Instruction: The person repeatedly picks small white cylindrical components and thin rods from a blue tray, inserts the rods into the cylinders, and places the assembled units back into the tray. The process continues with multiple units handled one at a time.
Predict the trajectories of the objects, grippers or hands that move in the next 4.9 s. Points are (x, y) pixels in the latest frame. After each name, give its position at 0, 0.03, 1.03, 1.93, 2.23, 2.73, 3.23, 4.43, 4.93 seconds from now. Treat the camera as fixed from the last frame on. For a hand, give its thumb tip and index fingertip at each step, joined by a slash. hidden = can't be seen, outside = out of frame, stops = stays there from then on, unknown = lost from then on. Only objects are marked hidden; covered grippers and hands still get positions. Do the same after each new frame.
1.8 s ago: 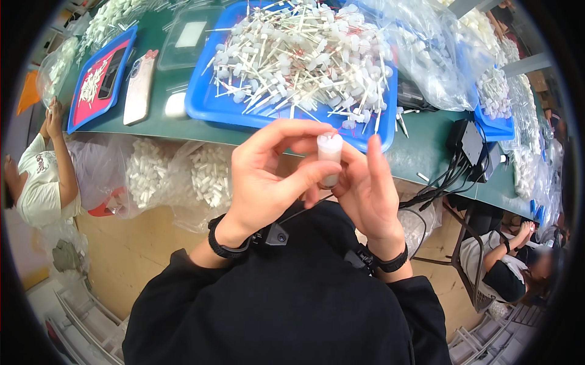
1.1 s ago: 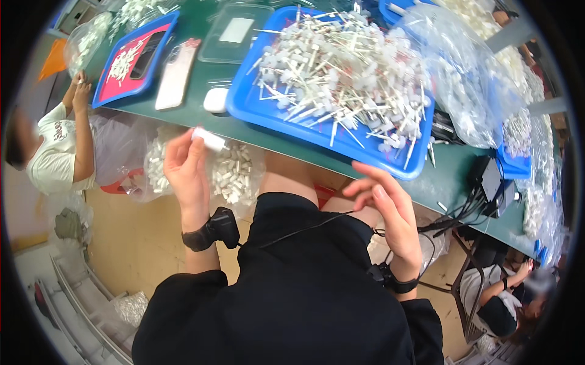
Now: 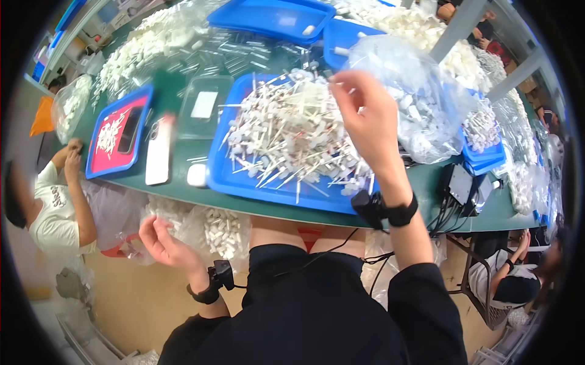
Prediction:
thin white rod with translucent cap: hidden hidden (267, 190) (307, 206) (303, 207) (298, 195) (295, 205) (261, 200) (228, 208)
white plastic cylinder: hidden hidden hidden (367, 199) (356, 206) (328, 202) (321, 209) (280, 201) (245, 203)
left hand: (161, 222)/(158, 212) (166, 216)/(162, 203) (258, 204)/(254, 185) (284, 219)/(285, 201) (282, 218)/(282, 202) (293, 210)/(283, 194) (293, 217)/(290, 198) (265, 213)/(253, 189) (241, 215)/(232, 198)
right hand: (339, 96)/(341, 89) (348, 91)/(351, 85) (394, 91)/(395, 81) (370, 212)/(367, 186) (359, 217)/(355, 191) (329, 215)/(332, 192) (323, 218)/(325, 193) (326, 184)/(324, 140) (303, 64)/(302, 59)

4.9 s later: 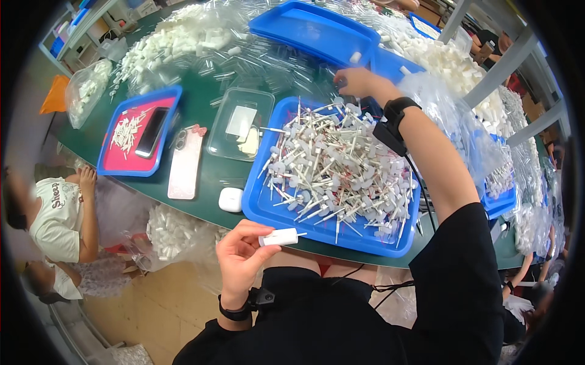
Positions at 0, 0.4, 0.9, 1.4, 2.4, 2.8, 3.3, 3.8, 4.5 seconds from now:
thin white rod with translucent cap: (263, 241) (283, 234) hidden hidden hidden hidden hidden hidden hidden
white plastic cylinder: (282, 237) (304, 228) (306, 232) (373, 242) (391, 277) (392, 283) (391, 286) (378, 258) hidden
clear plastic tube: hidden hidden hidden (400, 240) (396, 279) (396, 284) (394, 287) (380, 260) hidden
left hand: (276, 249)/(269, 232) (297, 240)/(288, 227) (297, 243)/(298, 224) (359, 256)/(364, 243) (365, 275)/(376, 267) (368, 283)/(381, 280) (368, 284)/(377, 282) (359, 262)/(365, 236) (351, 259)/(353, 249)
right hand: (340, 89)/(339, 83) (353, 92)/(346, 86) (363, 70)/(366, 61) (406, 252)/(407, 226) (384, 282)/(393, 265) (387, 281)/(394, 275) (379, 289)/(395, 274) (376, 266)/(379, 248) (398, 245)/(392, 262)

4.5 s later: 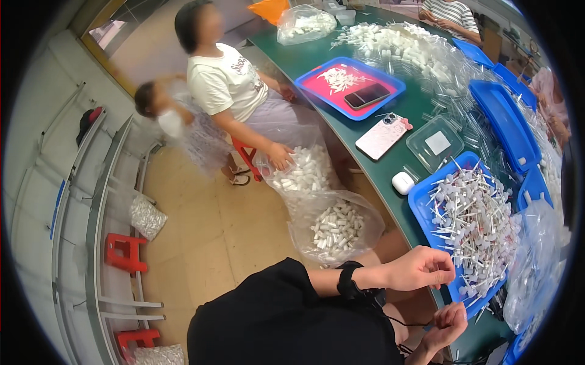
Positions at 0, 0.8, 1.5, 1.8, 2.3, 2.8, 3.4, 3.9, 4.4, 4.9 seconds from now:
white plastic cylinder: hidden hidden (460, 302) (457, 298) (450, 286) (423, 250) (428, 243) (444, 260) hidden hidden
clear plastic tube: hidden hidden (459, 303) (456, 299) (448, 288) (423, 253) (429, 247) (445, 263) hidden hidden
left hand: (449, 280)/(451, 278) (439, 270)/(444, 273) (435, 269)/(440, 271) (438, 273)/(444, 274) (446, 293)/(461, 276) (416, 245)/(430, 226) (420, 242)/(432, 217) (438, 261)/(452, 236) (329, 208)/(325, 208) (377, 243)/(378, 248)
right hand: (466, 309)/(449, 321) (467, 305)/(451, 320) (477, 286)/(453, 311) (473, 285)/(452, 305) (485, 291)/(441, 269) (442, 305)/(439, 292) (436, 292)/(450, 279) (443, 280)/(451, 276) (504, 256)/(508, 250) (519, 248)/(526, 240)

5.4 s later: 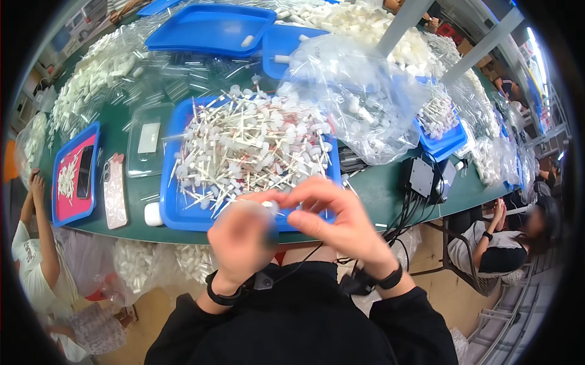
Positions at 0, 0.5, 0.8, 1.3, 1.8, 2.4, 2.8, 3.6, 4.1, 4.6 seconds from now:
thin white rod with translucent cap: (270, 208) (229, 215) (238, 206) (281, 222) (272, 227) (229, 214) (211, 230) hidden hidden hidden
white plastic cylinder: hidden (356, 100) (365, 121) (317, 216) (303, 220) (248, 213) (227, 222) (282, 244) (310, 272) (311, 269)
clear plastic tube: hidden hidden hidden hidden hidden hidden hidden (337, 218) (340, 264) (322, 269)
left hand: (268, 219)/(266, 192) (235, 226)/(229, 206) (243, 220)/(235, 192) (261, 229)/(266, 218) (265, 228)/(265, 212) (244, 231)/(228, 210) (224, 236)/(213, 217) (274, 259)/(263, 252) (295, 282)/(293, 278) (298, 284)/(298, 268)
right hand: (291, 220)/(285, 204) (354, 101)/(363, 96) (361, 136)/(357, 115) (314, 225)/(308, 199) (305, 232)/(297, 210) (285, 85)/(282, 82) (266, 86)/(252, 83) (348, 233)/(342, 206) (341, 277)/(341, 255) (329, 273)/(335, 259)

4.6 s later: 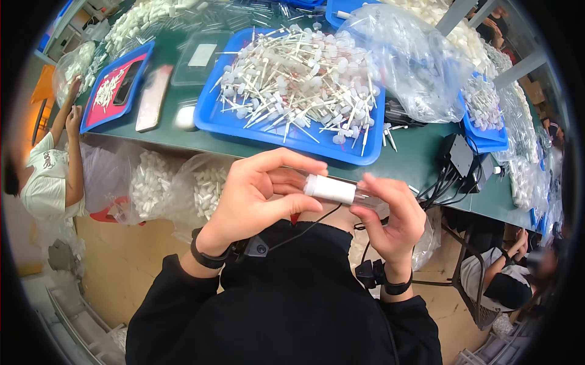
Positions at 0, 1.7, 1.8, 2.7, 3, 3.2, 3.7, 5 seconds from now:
white plastic cylinder: (333, 190) (317, 145) (323, 147) (344, 141) (343, 145) (349, 148) (283, 154) hidden
clear plastic tube: (346, 193) (319, 147) (324, 148) (342, 144) (341, 148) (347, 150) (284, 155) hidden
left hand: (314, 203)/(320, 182) (307, 166)/(299, 110) (310, 167)/(300, 105) (297, 255)/(306, 207) (303, 170)/(300, 130) (299, 160)/(298, 128) (282, 170)/(279, 145) (247, 171)/(259, 155)
right hand: (351, 206)/(362, 182) (313, 159)/(318, 146) (314, 154)/(320, 153) (358, 111)/(341, 156) (352, 120)/(340, 159) (350, 120)/(345, 163) (304, 124)/(265, 153) (398, 58)/(403, 40)

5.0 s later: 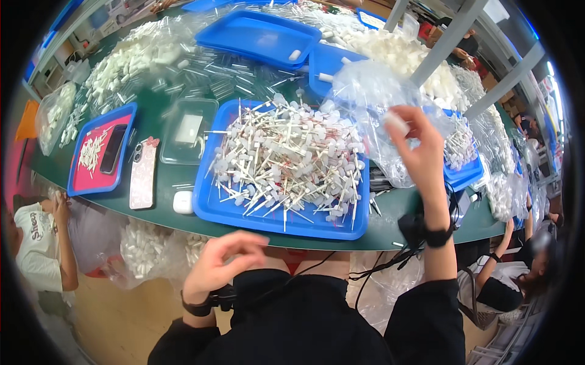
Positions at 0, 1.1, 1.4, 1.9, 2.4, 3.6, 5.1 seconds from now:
white plastic cylinder: (396, 123) (276, 204) (287, 209) (297, 222) (306, 228) (221, 210) (308, 219)
thin white rod with translucent cap: hidden hidden (329, 209) (340, 218) (332, 229) (215, 224) (287, 218)
left hand: (253, 259)/(262, 242) (270, 212)/(270, 198) (281, 221)/(277, 199) (290, 232)/(288, 218) (295, 237)/(294, 226) (229, 217)/(223, 190) (305, 229)/(306, 208)
right hand: (381, 135)/(386, 114) (361, 152)/(364, 147) (345, 211)/(346, 203) (350, 227)/(349, 209) (337, 240)/(336, 217) (285, 89)/(267, 92) (343, 233)/(340, 219)

